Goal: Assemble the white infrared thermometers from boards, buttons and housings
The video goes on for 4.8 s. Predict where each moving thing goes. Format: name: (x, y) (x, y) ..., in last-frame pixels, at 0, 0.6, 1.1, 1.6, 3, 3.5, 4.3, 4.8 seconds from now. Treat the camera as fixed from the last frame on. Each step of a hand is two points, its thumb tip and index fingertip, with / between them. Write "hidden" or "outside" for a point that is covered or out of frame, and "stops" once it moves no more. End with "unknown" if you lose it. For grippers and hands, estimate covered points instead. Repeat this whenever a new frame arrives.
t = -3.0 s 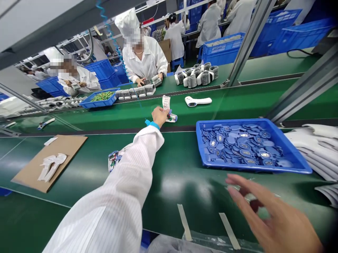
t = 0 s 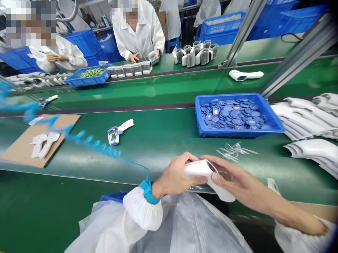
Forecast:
white thermometer body with circuit board: (207, 172) (195, 158) (174, 150) (166, 136) (190, 142) (189, 155) (178, 151) (145, 106)
white housing half shell: (207, 175) (194, 161) (176, 153) (168, 137) (191, 144) (190, 157) (178, 154) (146, 108)
blue oval plastic cover: hidden hidden hidden (210, 112) hidden hidden hidden (168, 102)
left hand: (210, 180)/(199, 164) (205, 171)/(199, 162) (170, 156)/(170, 145) (174, 139)/(171, 139) (196, 144)/(196, 141) (182, 138)/(177, 153) (168, 122)/(171, 140) (141, 98)/(139, 110)
right hand: (207, 169)/(201, 162) (195, 136)/(198, 154) (211, 115)/(206, 115) (212, 112)/(205, 112) (202, 141)/(189, 134) (191, 160)/(188, 158) (177, 158)/(179, 160) (194, 151)/(196, 143)

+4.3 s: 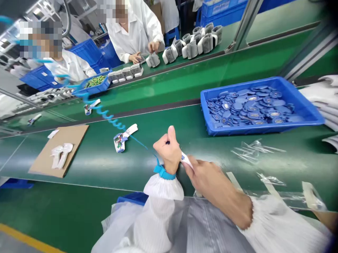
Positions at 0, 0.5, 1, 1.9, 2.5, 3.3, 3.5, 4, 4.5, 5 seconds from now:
white thermometer body with circuit board: (183, 157) (136, 110) (198, 64) stops
white thermometer body with circuit board: (124, 138) (126, 135) (129, 133) (198, 163) (220, 170) (210, 162) (209, 164) (205, 158) (202, 155) (208, 148)
white housing half shell: (184, 160) (137, 112) (198, 64) stops
left hand: (171, 125)/(177, 142) (141, 101)/(141, 113) (134, 138)/(129, 137) (204, 169)/(202, 164) (212, 160)/(207, 164) (195, 147)/(198, 152) (199, 151)/(195, 141) (203, 158)/(198, 145) (197, 156)/(196, 144) (186, 120)/(182, 116)
right hand: (185, 161)/(188, 162) (203, 153)/(205, 143) unknown

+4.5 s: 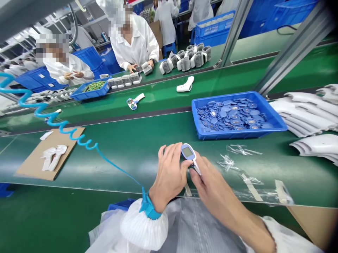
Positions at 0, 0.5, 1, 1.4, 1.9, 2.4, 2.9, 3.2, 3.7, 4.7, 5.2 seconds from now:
white thermometer body with circuit board: (191, 157) (200, 155) (210, 156) (207, 158) (209, 167) (202, 162) (201, 163) (203, 163) (214, 174) (196, 167) (194, 160)
white thermometer body with circuit board: (135, 101) (135, 101) (145, 102) (136, 135) (132, 141) stops
white housing half shell: (318, 144) (318, 144) (318, 144) (318, 144) (318, 144) (279, 155) (245, 164) (207, 169) (213, 179) (192, 171) (190, 164)
left hand: (188, 159)/(187, 148) (179, 127)/(175, 123) (145, 109)/(140, 109) (137, 143)/(135, 138) (208, 165)/(202, 157) (208, 158)/(204, 160) (204, 154)/(205, 164) (211, 171)/(204, 159) (199, 178)/(198, 158) (195, 176)/(193, 168) (192, 171)/(183, 167)
right hand: (193, 169)/(186, 151) (198, 158)/(195, 163) (213, 149)/(206, 159) (208, 152)/(201, 162) (215, 168)/(206, 181) unknown

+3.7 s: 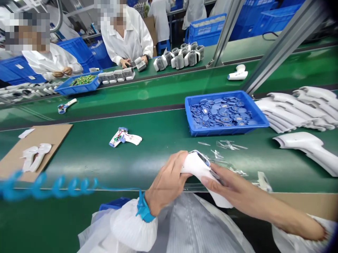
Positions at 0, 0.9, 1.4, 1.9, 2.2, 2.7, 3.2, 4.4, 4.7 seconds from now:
white thermometer body with circuit board: (205, 169) (188, 163) (187, 156) (183, 158) (168, 151) (179, 140) (180, 145) (174, 162) (167, 140)
white housing half shell: (203, 173) (184, 167) (182, 160) (182, 159) (166, 151) (178, 141) (180, 145) (175, 164) (166, 141)
blue oval plastic cover: hidden hidden hidden hidden (198, 113) (182, 130) hidden hidden (184, 138)
left hand: (191, 172)/(190, 154) (187, 171)/(185, 164) (184, 166)/(176, 163) (177, 163)/(172, 159) (165, 140)/(167, 143) (177, 143)/(176, 136) (179, 145)/(180, 141) (162, 133)/(165, 148) (155, 118)/(150, 128)
right hand: (200, 176)/(200, 180) (175, 141)/(186, 161) (178, 129)/(182, 146) (188, 107)/(192, 106) (195, 113)/(193, 112) (180, 125)/(180, 127) (181, 140)/(176, 137) (172, 167)/(175, 170) unknown

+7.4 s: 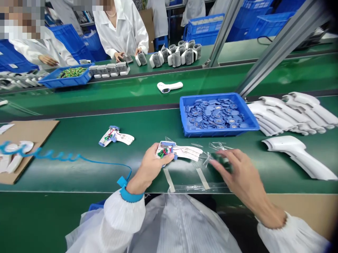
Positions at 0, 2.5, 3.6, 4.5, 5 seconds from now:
white thermometer body with circuit board: (177, 150) (176, 161) (160, 171) (160, 164) (152, 154)
white housing half shell: (297, 151) (208, 164) (169, 167) (170, 158) (153, 156)
left hand: (175, 153)/(170, 148) (181, 149)/(185, 154) (176, 168)/(176, 164) (181, 164)/(176, 155) (154, 160)/(151, 148)
right hand: (213, 161)/(215, 155) (218, 169)/(217, 159) (165, 140)/(175, 160) (171, 134)/(174, 149) (193, 114)/(191, 116)

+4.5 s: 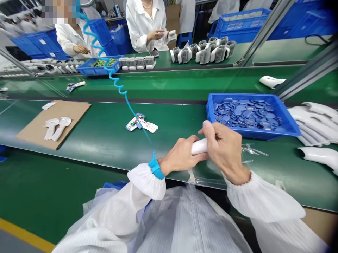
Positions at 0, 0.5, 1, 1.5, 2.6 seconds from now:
white thermometer body with circuit board: (200, 146) (183, 142) (188, 131) (202, 135) (203, 155)
white housing half shell: (199, 148) (183, 144) (189, 132) (202, 138) (204, 157)
blue oval plastic cover: hidden (227, 109) (221, 119) hidden (219, 168)
left hand: (208, 156)/(202, 147) (180, 148)/(177, 137) (193, 137)/(188, 134) (208, 145)/(202, 140) (198, 137)/(190, 150)
right hand: (207, 124)/(204, 140) (224, 110)/(221, 112) (223, 116)/(218, 115) (212, 136)/(201, 124) (205, 153)/(201, 153)

